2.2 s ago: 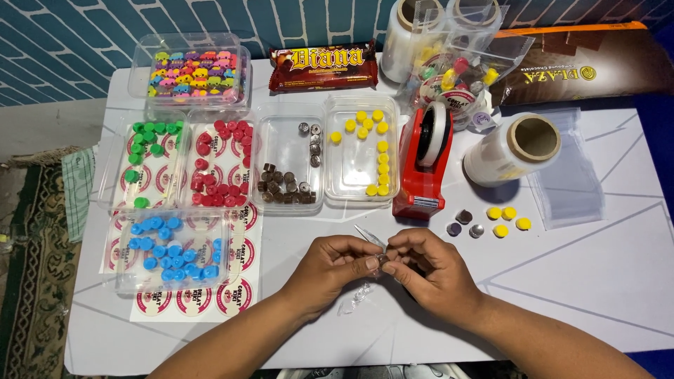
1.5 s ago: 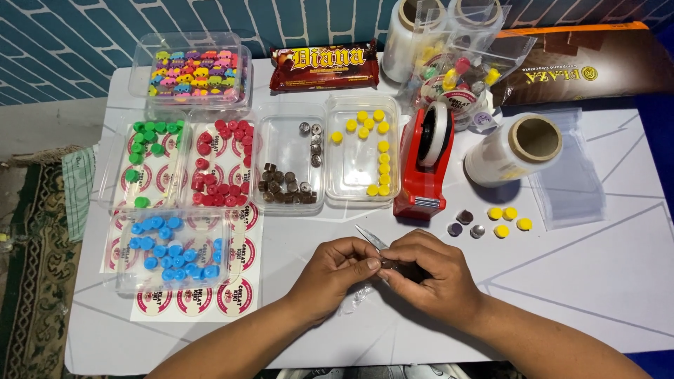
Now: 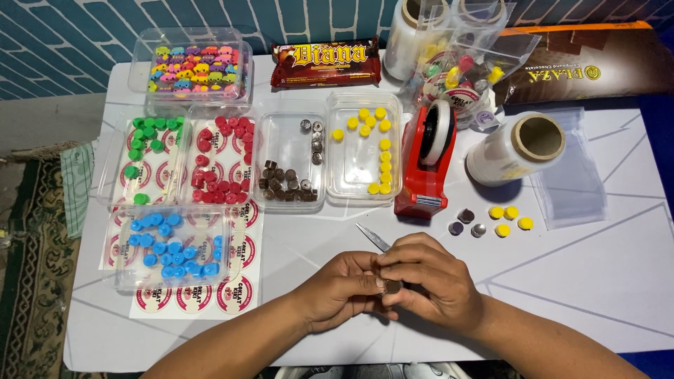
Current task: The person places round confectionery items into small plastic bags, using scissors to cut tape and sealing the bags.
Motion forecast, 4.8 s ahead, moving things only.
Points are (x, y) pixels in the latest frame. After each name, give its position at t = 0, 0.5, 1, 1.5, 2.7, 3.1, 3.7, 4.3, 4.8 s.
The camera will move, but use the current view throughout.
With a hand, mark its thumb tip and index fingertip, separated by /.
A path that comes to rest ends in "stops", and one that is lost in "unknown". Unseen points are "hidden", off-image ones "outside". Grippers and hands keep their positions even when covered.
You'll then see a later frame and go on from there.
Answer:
round brown chocolate in clear plastic wrap: (389, 285) (382, 282) (381, 273) (381, 265) (380, 263) (380, 261) (382, 272) stops
left hand: (387, 286)/(399, 277) (384, 271)/(387, 275) (388, 276)/(388, 262) (382, 278)/(388, 258) (382, 276)/(385, 258) (380, 273)/(380, 255) (385, 282)/(386, 268) stops
right hand: (385, 298)/(382, 274) (384, 285)/(384, 265) (383, 275)/(377, 253) (393, 275)/(389, 266) (388, 273)/(385, 253) (385, 276)/(386, 258) (397, 276)/(391, 276) (392, 276)/(388, 256) (395, 270)/(394, 275)

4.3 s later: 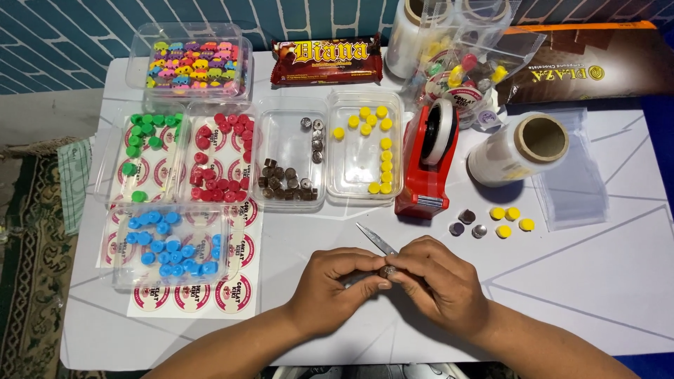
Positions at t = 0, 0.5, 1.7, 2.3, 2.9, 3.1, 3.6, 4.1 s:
left hand: (385, 284)/(387, 265) (389, 284)/(385, 267) (382, 280)/(387, 274) (387, 276)/(392, 269) (386, 272)/(386, 251) (385, 276)/(387, 255) (379, 266)/(378, 256) (383, 269)/(384, 258)
right hand: (392, 276)/(389, 257) (396, 270)/(394, 275) (399, 271)/(397, 280) (398, 265)/(398, 272) (390, 261)/(392, 269) (391, 265)/(396, 267) (384, 272)/(384, 258) (390, 270)/(382, 266)

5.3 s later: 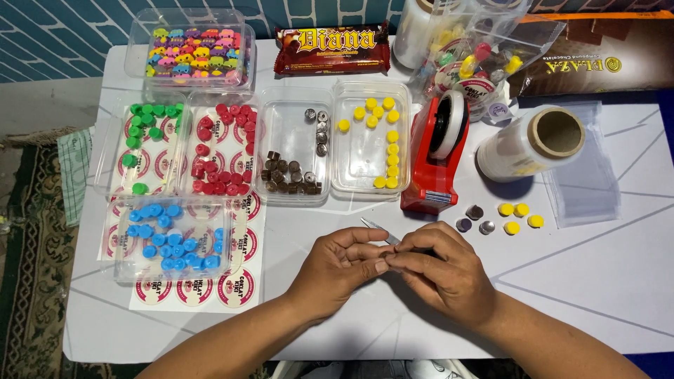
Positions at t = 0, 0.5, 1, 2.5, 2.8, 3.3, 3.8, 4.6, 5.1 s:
small piece of clear tape: hidden hidden hidden hidden (439, 187) (441, 195) (437, 206) (438, 211) (401, 256)
left hand: (384, 265)/(387, 238) (387, 268)/(391, 239) (388, 273)/(391, 236) (385, 274)/(373, 253) (387, 275)/(376, 255) (385, 270)/(374, 250) stops
right hand: (395, 265)/(389, 257) (403, 260)/(391, 260) (392, 273)/(379, 260) (446, 203)/(437, 183) (446, 190)/(439, 189) (450, 203)/(447, 202) (436, 212)/(438, 213) (443, 212)/(445, 219) (411, 260)/(405, 255)

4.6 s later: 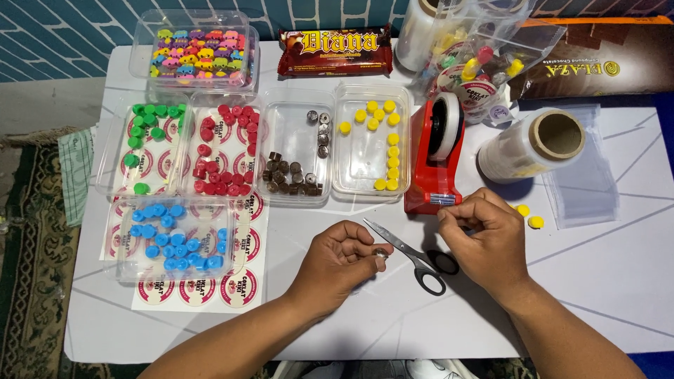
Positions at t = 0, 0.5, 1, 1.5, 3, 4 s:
round brown chocolate in clear plastic wrap: (380, 254) (382, 254) (385, 253) (386, 255) (388, 253) (391, 263)
small piece of clear tape: (440, 212) (404, 256) (388, 254) hidden hidden hidden
left hand: (384, 263)/(372, 246) (385, 263)/(373, 247) (387, 260)/(381, 247) (387, 260)/(392, 244) (384, 255)/(384, 241) (387, 265)/(390, 242)
right hand: (444, 212)/(446, 219) (413, 260)/(408, 255) (396, 266)/(395, 248) (392, 262)/(392, 248) (391, 265)/(396, 244) (392, 270)/(387, 249)

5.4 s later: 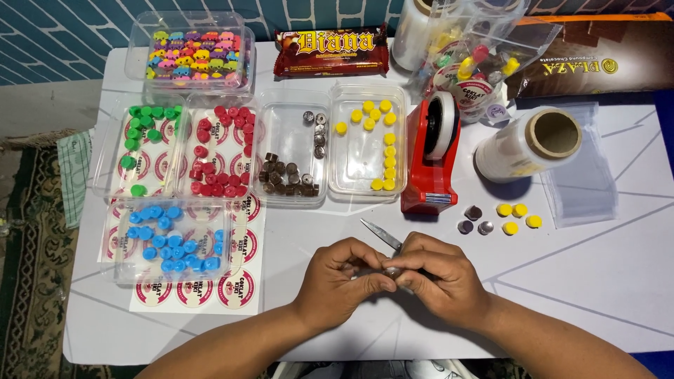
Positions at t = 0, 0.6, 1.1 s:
left hand: (392, 286)/(377, 270) (385, 271)/(390, 259) (387, 272)/(393, 263)
right hand: (399, 277)/(383, 262) (390, 275)/(390, 245) (393, 277)/(401, 269)

